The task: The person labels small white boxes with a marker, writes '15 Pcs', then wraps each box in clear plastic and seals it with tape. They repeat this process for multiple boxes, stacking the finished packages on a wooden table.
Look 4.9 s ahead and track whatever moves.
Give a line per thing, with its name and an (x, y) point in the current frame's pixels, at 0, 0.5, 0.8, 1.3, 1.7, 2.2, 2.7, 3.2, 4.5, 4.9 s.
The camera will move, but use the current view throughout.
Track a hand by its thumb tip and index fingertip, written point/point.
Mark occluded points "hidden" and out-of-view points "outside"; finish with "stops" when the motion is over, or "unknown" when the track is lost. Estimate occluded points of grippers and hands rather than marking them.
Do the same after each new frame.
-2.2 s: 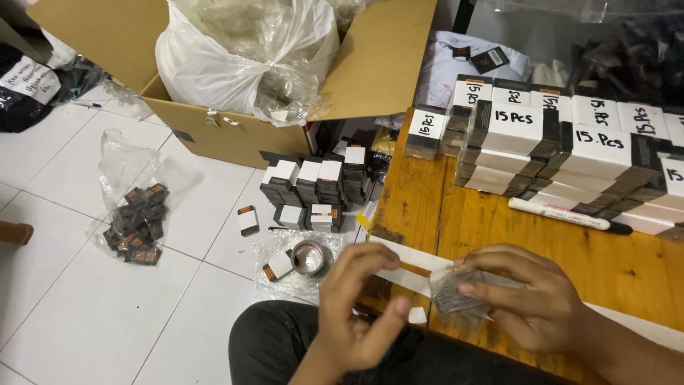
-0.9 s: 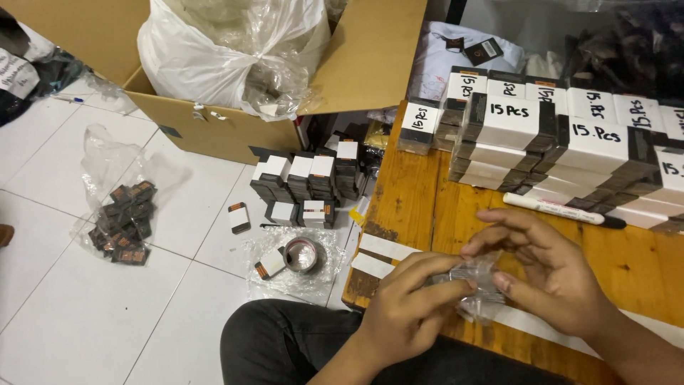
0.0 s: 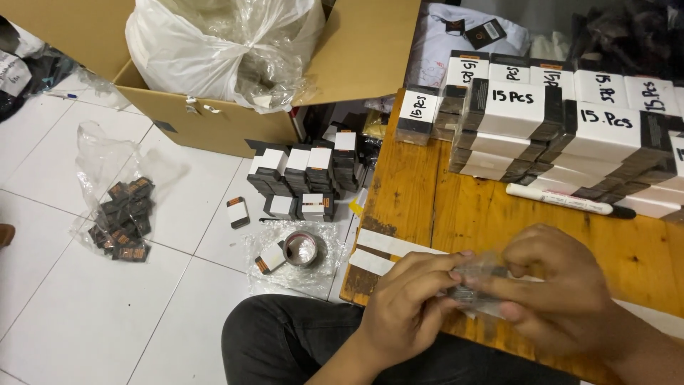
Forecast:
small box wrapped in clear plastic: (478, 284) (479, 282) (476, 279) (473, 275) (475, 274) (475, 276) (470, 267) (472, 272) stops
left hand: (460, 296)/(455, 278) (448, 287)/(470, 281) (449, 286)/(477, 280) (448, 283)/(479, 267) (446, 283)/(483, 262) (448, 282)/(481, 264) (441, 279)/(477, 258) (439, 283)/(483, 268) (459, 288)/(473, 272) (473, 294)/(475, 272)
right hand: (507, 305)/(484, 285) (522, 270)/(488, 246) (535, 267)/(497, 252) (486, 310)/(489, 283) (478, 302)/(484, 281) (498, 298)/(507, 304) (496, 314)/(517, 315) (498, 310)/(505, 307) (491, 295)/(501, 265) (491, 301)/(494, 283)

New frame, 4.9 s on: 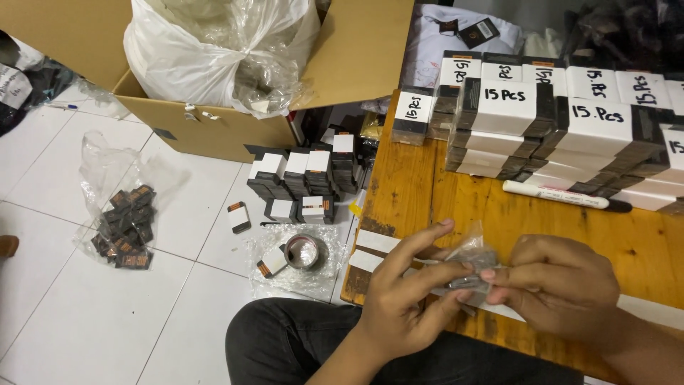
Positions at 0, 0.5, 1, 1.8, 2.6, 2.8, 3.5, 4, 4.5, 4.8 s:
small box wrapped in clear plastic: (470, 272) (475, 275) (476, 273) (483, 279) (478, 283) (480, 288) (477, 281) (477, 283) (486, 280) (480, 281)
left hand: (467, 290)/(468, 268) (468, 282)/(455, 254) (483, 291)/(473, 260) (487, 290)/(485, 266) (486, 280)/(487, 273) (486, 278)/(492, 272) (480, 271)/(489, 264) (496, 286)/(490, 266) (478, 267)/(487, 261) (490, 279)/(490, 265)
right hand: (486, 297)/(488, 279) (482, 277)/(499, 256) (480, 272)/(471, 268) (485, 267)/(480, 250) (488, 280)/(483, 261) (492, 286)/(492, 273) (483, 280)/(484, 250) (488, 279)/(488, 270) (493, 280)/(488, 262) (496, 278)/(492, 270)

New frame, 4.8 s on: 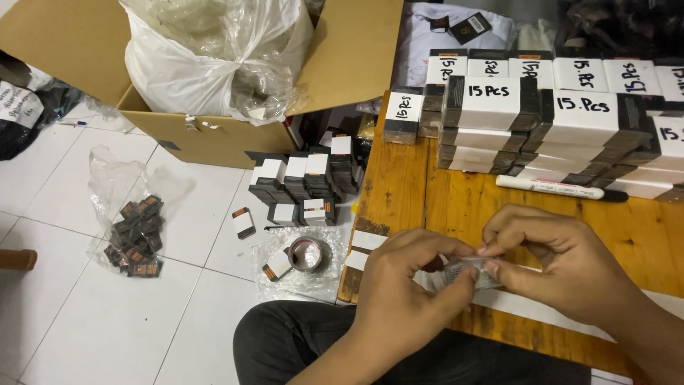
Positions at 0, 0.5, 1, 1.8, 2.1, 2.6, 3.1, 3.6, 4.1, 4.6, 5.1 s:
small box wrapped in clear plastic: (466, 275) (466, 271) (464, 275) (467, 267) (475, 265) (475, 267) (490, 262) (490, 261) (487, 259) (485, 260) (480, 265)
left hand: (472, 272)/(472, 258) (467, 261)/(472, 250) (465, 265)/(473, 259) (473, 279)/(471, 261) (479, 283)/(472, 266) (471, 280)/(473, 274) (490, 278)/(490, 269) (489, 272)/(490, 265) (488, 270)/(489, 263) (485, 272)/(489, 263) (476, 272)/(478, 257)
right hand: (484, 271)/(479, 263) (479, 265)/(473, 250) (479, 272)/(480, 260) (479, 299)/(489, 261) (502, 296)/(521, 281) unknown

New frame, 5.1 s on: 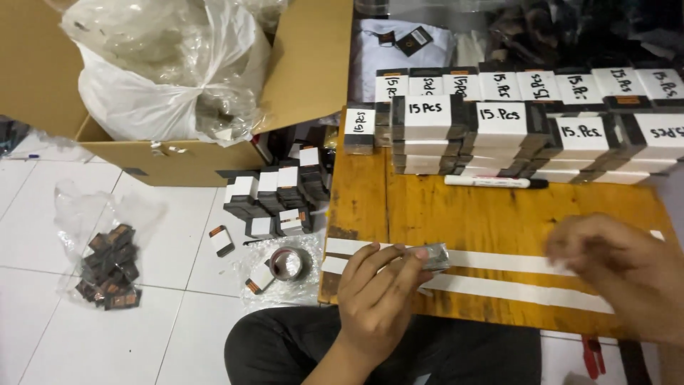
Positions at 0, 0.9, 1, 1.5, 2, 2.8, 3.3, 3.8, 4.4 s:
small box wrapped in clear plastic: (427, 258) (412, 262) (409, 261) (423, 265) (415, 266) (399, 245) (414, 238) (416, 244) (424, 246)
left hand: (427, 264)/(424, 252) (419, 269)/(392, 240) (420, 272)/(389, 238) (424, 271)/(403, 243) (421, 276)/(382, 231) (358, 219)/(377, 206) (410, 252)/(388, 224) (395, 250)/(399, 245) (399, 224)/(394, 232)
right hand: (569, 259)/(566, 264) (423, 261)/(417, 235) (426, 252)/(424, 235) (434, 269)/(421, 239) (411, 259)/(413, 256) (414, 259)/(406, 226) (412, 260)/(406, 227) (410, 267)/(400, 233) (414, 267)/(404, 231)

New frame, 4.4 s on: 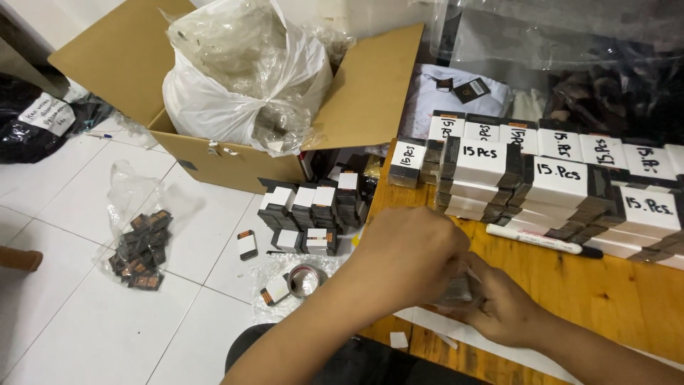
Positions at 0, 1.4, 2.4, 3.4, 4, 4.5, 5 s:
small box wrapped in clear plastic: (455, 290) (432, 298) (434, 300) (436, 303) (436, 305) (443, 304) (443, 303)
left hand: (437, 259)/(430, 265) (426, 324)/(404, 278) (434, 329)/(429, 296) (430, 318)/(443, 302) (436, 320)/(444, 306) (440, 314)/(437, 307) (441, 316)/(444, 310)
right hand: (441, 309)/(437, 269) (440, 319)/(439, 294) (449, 320)/(444, 289) (442, 329)/(446, 295) (451, 328)/(449, 309) (461, 319)/(454, 316) (454, 318)/(452, 302)

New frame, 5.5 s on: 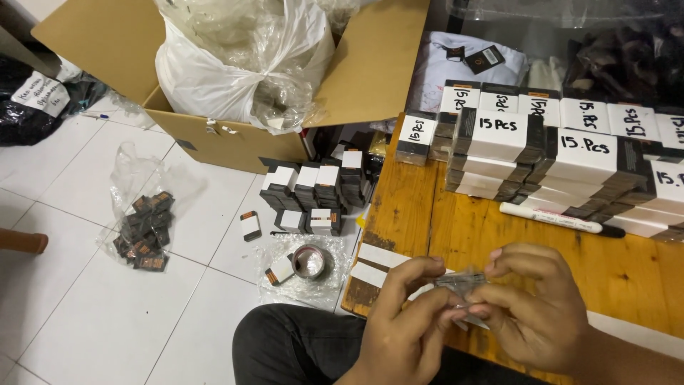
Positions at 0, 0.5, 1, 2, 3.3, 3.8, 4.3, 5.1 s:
small box wrapped in clear plastic: (460, 291) (459, 296) (461, 302) (466, 312) (461, 312) (464, 313) (459, 315) (465, 313)
left hand: (451, 308)/(455, 298) (461, 306)/(441, 269) (469, 312)/(457, 270) (479, 325)/(470, 299) (468, 306)/(466, 295) (468, 307)/(468, 300) (469, 306)/(469, 301) (468, 307)/(473, 306)
right hand: (478, 309)/(475, 295) (474, 306)/(475, 301) (474, 300)/(454, 278) (472, 316)/(465, 291) (475, 315)/(470, 296) (483, 307)/(473, 296) (474, 309)/(473, 299) (474, 327)/(483, 308)

